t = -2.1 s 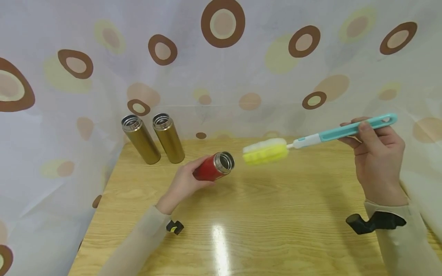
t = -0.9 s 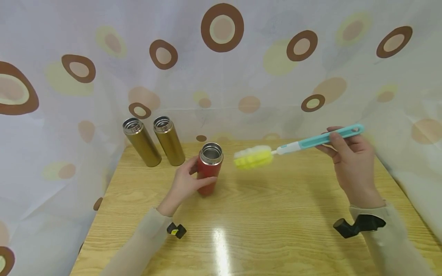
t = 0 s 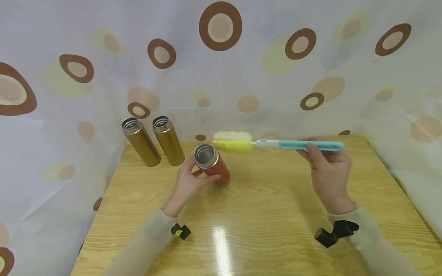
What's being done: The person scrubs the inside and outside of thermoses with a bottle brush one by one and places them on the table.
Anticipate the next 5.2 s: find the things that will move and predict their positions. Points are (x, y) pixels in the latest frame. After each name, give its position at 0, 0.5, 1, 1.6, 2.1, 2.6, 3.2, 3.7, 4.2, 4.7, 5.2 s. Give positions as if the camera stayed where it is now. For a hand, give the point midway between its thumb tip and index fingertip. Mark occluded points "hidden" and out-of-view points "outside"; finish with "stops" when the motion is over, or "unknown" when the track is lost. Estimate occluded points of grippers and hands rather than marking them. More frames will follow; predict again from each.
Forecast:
bottle brush with yellow sponge and teal handle: (278, 143) (267, 152) (277, 146) (285, 152) (281, 158) (282, 152) (283, 151) (278, 159) (280, 163) (285, 150) (286, 148)
left hand: (220, 164) (214, 157) (215, 158) (216, 161) (218, 162) (220, 164) (221, 165) (219, 162) stops
right hand: (309, 143) (299, 154) (316, 146) (320, 141) (315, 142) (319, 139) (318, 138) (313, 140) (313, 143) (322, 138) (323, 138)

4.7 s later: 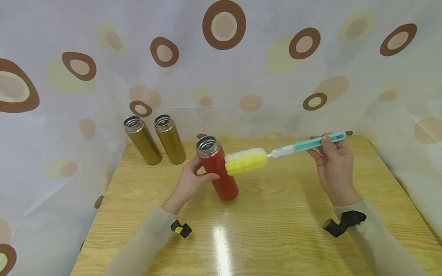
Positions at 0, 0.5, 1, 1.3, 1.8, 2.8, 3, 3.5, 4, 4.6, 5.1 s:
red thermos: (218, 169) (217, 168) (213, 165) (221, 172) (218, 167) (218, 165) (212, 162) (217, 164) (218, 165) (214, 161) (212, 159)
bottle brush with yellow sponge and teal handle: (287, 150) (288, 148) (286, 160) (283, 151) (282, 166) (291, 149) (290, 156) (290, 146) (289, 142) (285, 147) (280, 150)
left hand: (222, 162) (221, 161) (218, 159) (224, 165) (222, 162) (220, 162) (216, 159) (220, 161) (222, 162) (218, 158) (216, 156)
right hand: (325, 139) (327, 138) (320, 142) (319, 138) (314, 142) (329, 137) (325, 139) (329, 136) (329, 139) (318, 143) (314, 146)

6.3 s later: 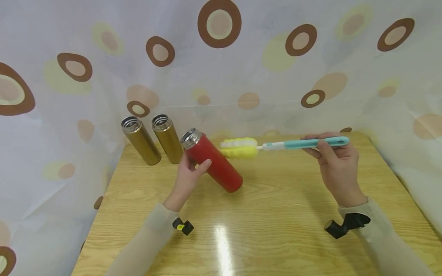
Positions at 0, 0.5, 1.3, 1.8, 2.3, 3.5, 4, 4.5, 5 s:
bottle brush with yellow sponge and teal handle: (284, 145) (281, 149) (277, 151) (276, 150) (275, 151) (278, 155) (278, 154) (282, 156) (286, 161)
left hand: (212, 150) (212, 150) (208, 144) (210, 146) (207, 143) (209, 144) (211, 145) (209, 143) (205, 142)
right hand: (319, 141) (315, 143) (310, 145) (308, 145) (306, 145) (314, 140) (314, 139) (316, 141) (318, 146)

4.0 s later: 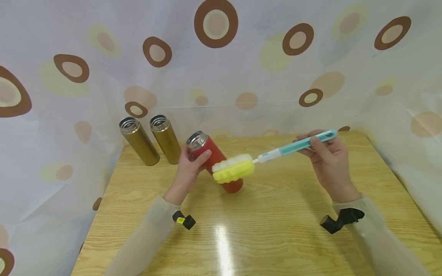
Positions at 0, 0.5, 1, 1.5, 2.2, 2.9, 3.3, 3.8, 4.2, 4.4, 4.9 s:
red thermos: (215, 162) (212, 161) (207, 161) (205, 159) (202, 159) (199, 158) (196, 147) (195, 142) (196, 139) stops
bottle brush with yellow sponge and teal handle: (276, 153) (279, 156) (284, 160) (294, 154) (300, 150) (300, 153) (306, 156) (310, 158) stops
left hand: (209, 145) (207, 144) (203, 142) (203, 144) (201, 145) (204, 144) (202, 134) (200, 129) (200, 126) (201, 126) (202, 131)
right hand: (311, 139) (313, 140) (316, 145) (325, 143) (333, 145) (331, 158) (338, 161) (341, 164) stops

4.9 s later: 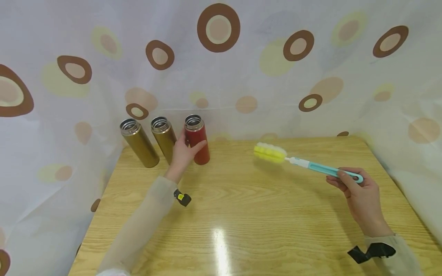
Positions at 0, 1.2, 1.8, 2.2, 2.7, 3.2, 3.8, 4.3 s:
bottle brush with yellow sponge and teal handle: (307, 164) (328, 169) (343, 175) (349, 176) (353, 176) (350, 181) (345, 185) hidden
left hand: (202, 133) (206, 167) (206, 173) (205, 173) stops
right hand: (338, 170) (358, 180) (370, 189) (374, 191) (376, 191) (368, 198) (361, 200) unknown

